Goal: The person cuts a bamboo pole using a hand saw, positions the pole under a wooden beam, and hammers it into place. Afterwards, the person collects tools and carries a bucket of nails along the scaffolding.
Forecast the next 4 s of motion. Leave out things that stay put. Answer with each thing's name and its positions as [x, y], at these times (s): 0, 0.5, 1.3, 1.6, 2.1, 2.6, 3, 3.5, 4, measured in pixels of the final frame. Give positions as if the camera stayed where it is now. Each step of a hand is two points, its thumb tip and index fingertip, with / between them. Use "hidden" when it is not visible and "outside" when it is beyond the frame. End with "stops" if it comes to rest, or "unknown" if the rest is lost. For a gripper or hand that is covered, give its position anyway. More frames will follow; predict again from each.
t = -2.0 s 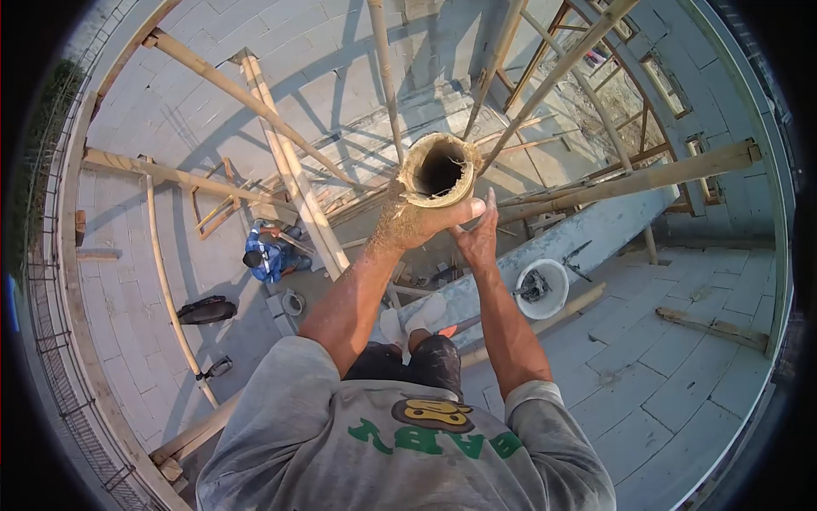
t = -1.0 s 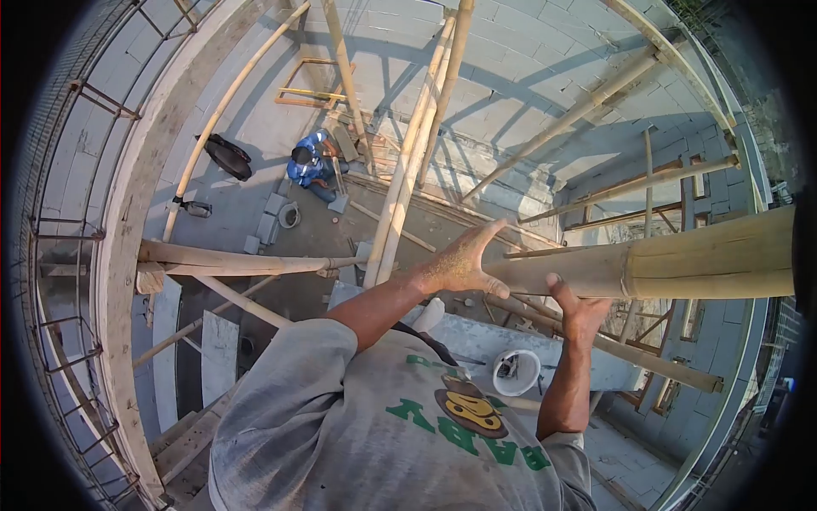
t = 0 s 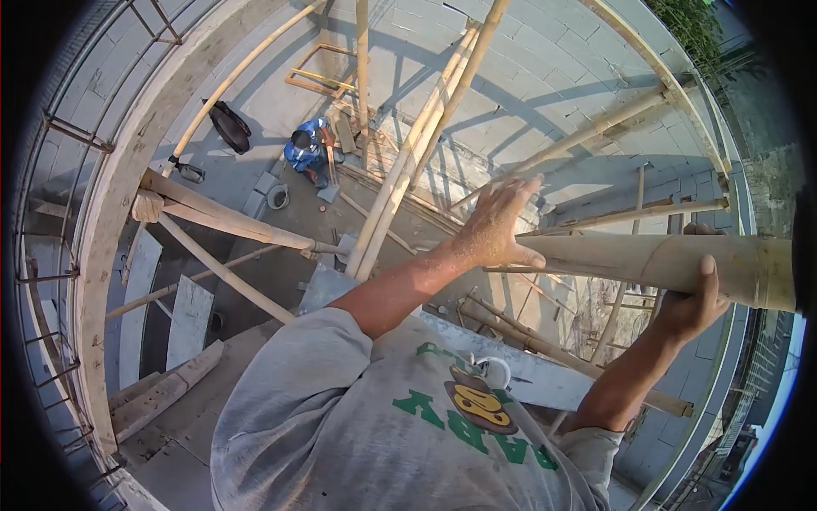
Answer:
thick bamboo pole with wire-bound end: [600, 255] [578, 256] [608, 154] [523, 173] [431, 156] [468, 109] [445, 132] [339, 202] [354, 276]
left hand: [540, 269]/[535, 180] [577, 276]/[586, 239] [649, 198]/[661, 139] [541, 203]/[545, 148] [354, 147]/[305, 48] [462, 146]/[434, 83] [410, 197]/[391, 156] [411, 215]/[372, 169] [390, 267]/[369, 247]
right hand: [707, 262]/[715, 229] [644, 157]/[647, 148] [572, 112]/[578, 108] [605, 88]/[607, 84] [550, 78]/[585, 65] [386, 178]/[403, 149] unknown

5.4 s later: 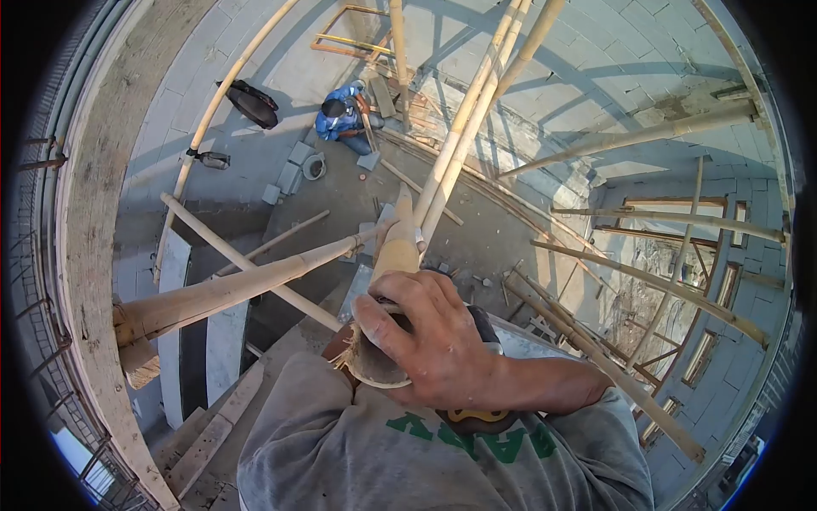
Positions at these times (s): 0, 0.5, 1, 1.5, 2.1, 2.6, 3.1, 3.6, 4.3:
thick bamboo pole with wire-bound end: [398, 253] [347, 143] [378, 49] [376, 51] [367, 18] [373, 35] [372, 35] [383, 43] [402, 76]
left hand: [417, 267]/[404, 238] [408, 165]/[391, 133] outside outside outside outside outside outside outside
right hand: [375, 366]/[356, 302] [313, 122]/[348, 36] outside outside outside outside outside outside [354, 32]/[396, 19]

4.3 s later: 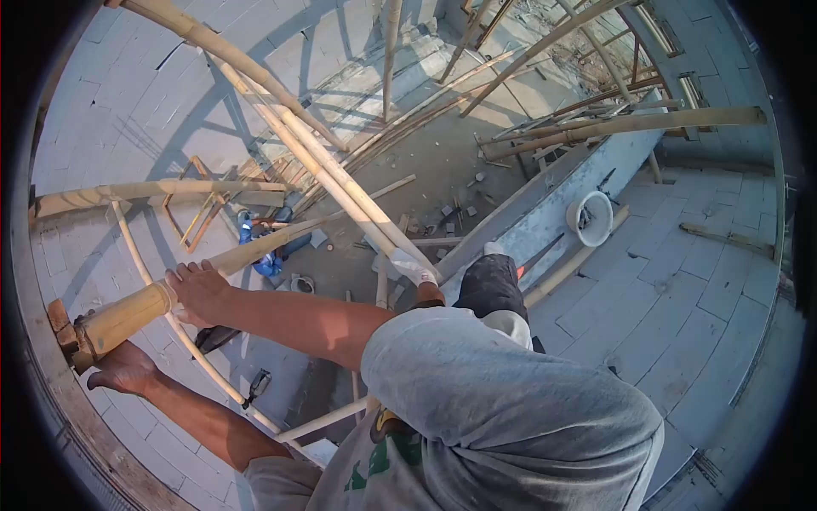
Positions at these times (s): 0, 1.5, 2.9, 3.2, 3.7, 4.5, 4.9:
thick bamboo pole with wire-bound end: [236, 259] [445, 189] [168, 295] [163, 289] [169, 287] [159, 291] [155, 292]
claw hammer: [580, 218] [597, 210] [166, 457] [139, 410] [117, 407] [91, 409] [89, 415]
left hand: [83, 377]/[75, 326] [478, 247]/[456, 244] [76, 385]/[63, 346] [76, 368]/[67, 333] stops
right hand: [184, 319]/[177, 269] [575, 221]/[575, 227] [237, 331]/[225, 298] [197, 329]/[188, 283] [171, 329]/[166, 280] [143, 347]/[141, 297] [142, 350]/[141, 298]

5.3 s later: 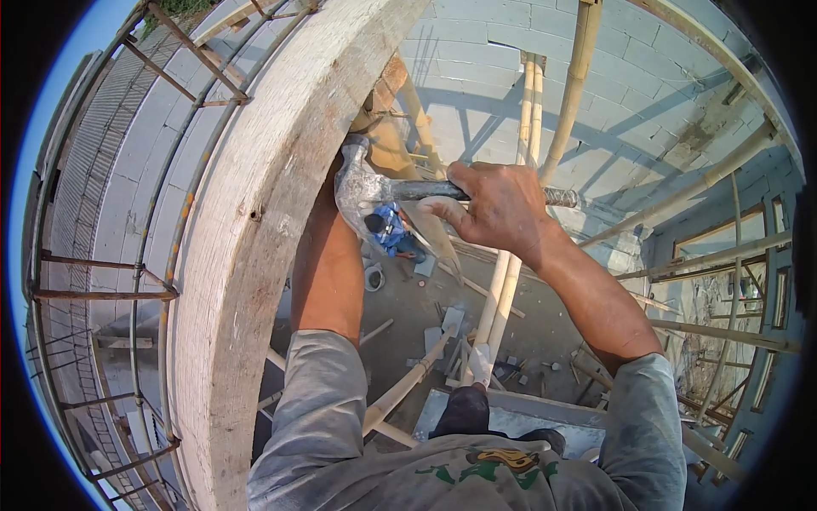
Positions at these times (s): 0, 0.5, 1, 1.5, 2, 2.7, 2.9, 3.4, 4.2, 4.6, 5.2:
thick bamboo pole with wire-bound end: [408, 185] [362, 174] stops
claw hammer: [421, 190] [513, 344] [564, 435] [600, 483] [592, 482] [550, 427] [548, 428] [554, 426] [554, 427] [570, 434] [599, 441]
left hand: [301, 111]/[334, 86] [291, 92]/[324, 71] [400, 90]/[399, 84] [622, 461]/[611, 449] [613, 473]/[602, 474] [557, 426]/[549, 426] [552, 428]/[545, 429] [559, 426]/[551, 427] [557, 427]/[553, 427] [576, 432]/[571, 432] [614, 432]/[603, 435]
right hand: [423, 209]/[459, 189] [513, 356]/[528, 363] [556, 441]/[556, 449] [591, 489]/[579, 489] [591, 489]/[585, 484] [586, 465]/[586, 463] [592, 454]/[593, 452] [587, 458]/[587, 457] [594, 450]/[590, 451] [607, 472]/[608, 470] [593, 456]/[592, 455]

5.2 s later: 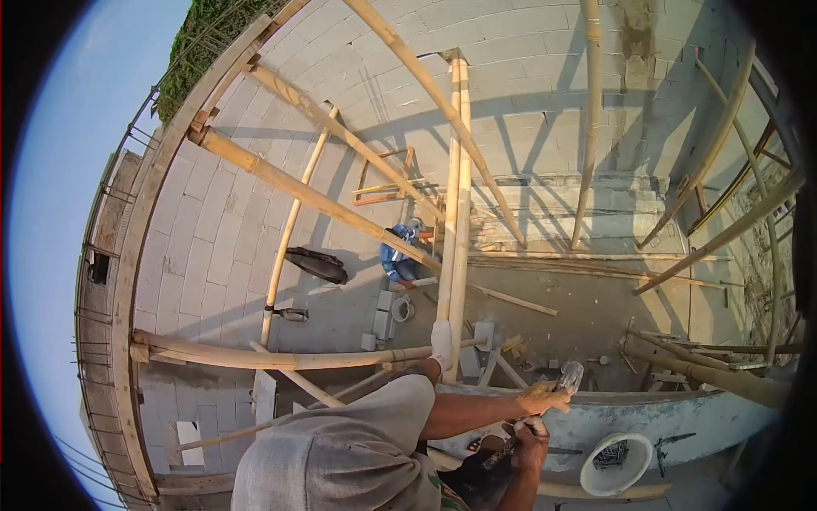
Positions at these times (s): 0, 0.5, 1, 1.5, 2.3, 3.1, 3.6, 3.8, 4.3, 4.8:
claw hammer: [543, 402] [419, 294] [330, 241] [337, 247] [332, 213] [345, 169] [321, 130] [303, 131] [219, 142] [193, 134]
left hand: [571, 388]/[567, 399] [403, 279]/[425, 290] [316, 238]/[333, 239] [198, 175]/[199, 174] [189, 156]/[193, 152] [187, 147]/[189, 151] [186, 152]/[187, 149] [186, 151]/[186, 149] [187, 151]/[187, 148] [188, 144]/[187, 142]
right hand: [521, 423]/[522, 421] [413, 293]/[417, 303] [325, 239]/[326, 246] [325, 264]/[344, 247] [321, 224]/[337, 212] [340, 180]/[346, 173] [327, 146]/[330, 133] [308, 146]/[312, 137] [233, 153]/[238, 138] [205, 142]/[198, 118]

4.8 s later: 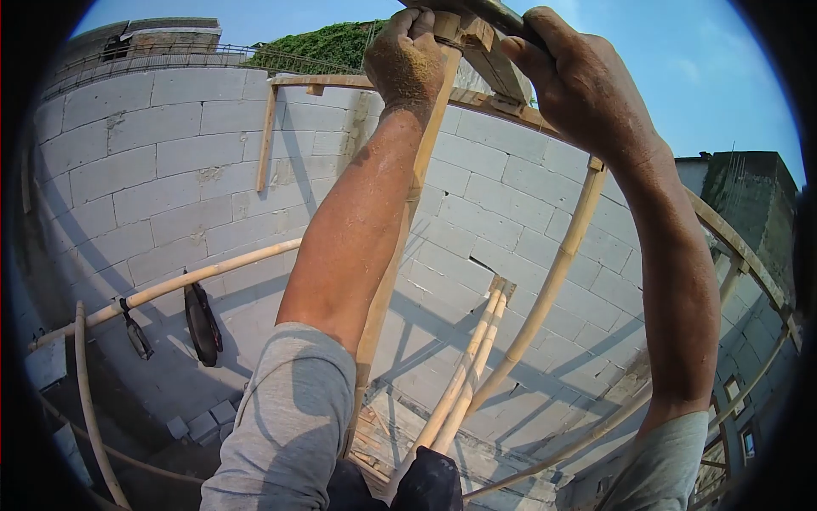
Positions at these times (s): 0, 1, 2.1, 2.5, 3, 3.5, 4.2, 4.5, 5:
claw hammer: [508, 23] [514, 18] [480, 3] outside outside outside outside outside [516, 10]
left hand: [430, 15]/[421, 15] [435, 22]/[425, 23] [438, 171]/[398, 146] [437, 167]/[399, 139] stops
right hand: [513, 53]/[531, 34] [510, 50]/[528, 56] [479, 34]/[524, 52] outside/[510, 2] [443, 23]/[501, 28] [483, 21]/[532, 31] [498, 41]/[543, 54] [473, 24]/[512, 21] [489, 52]/[539, 61]

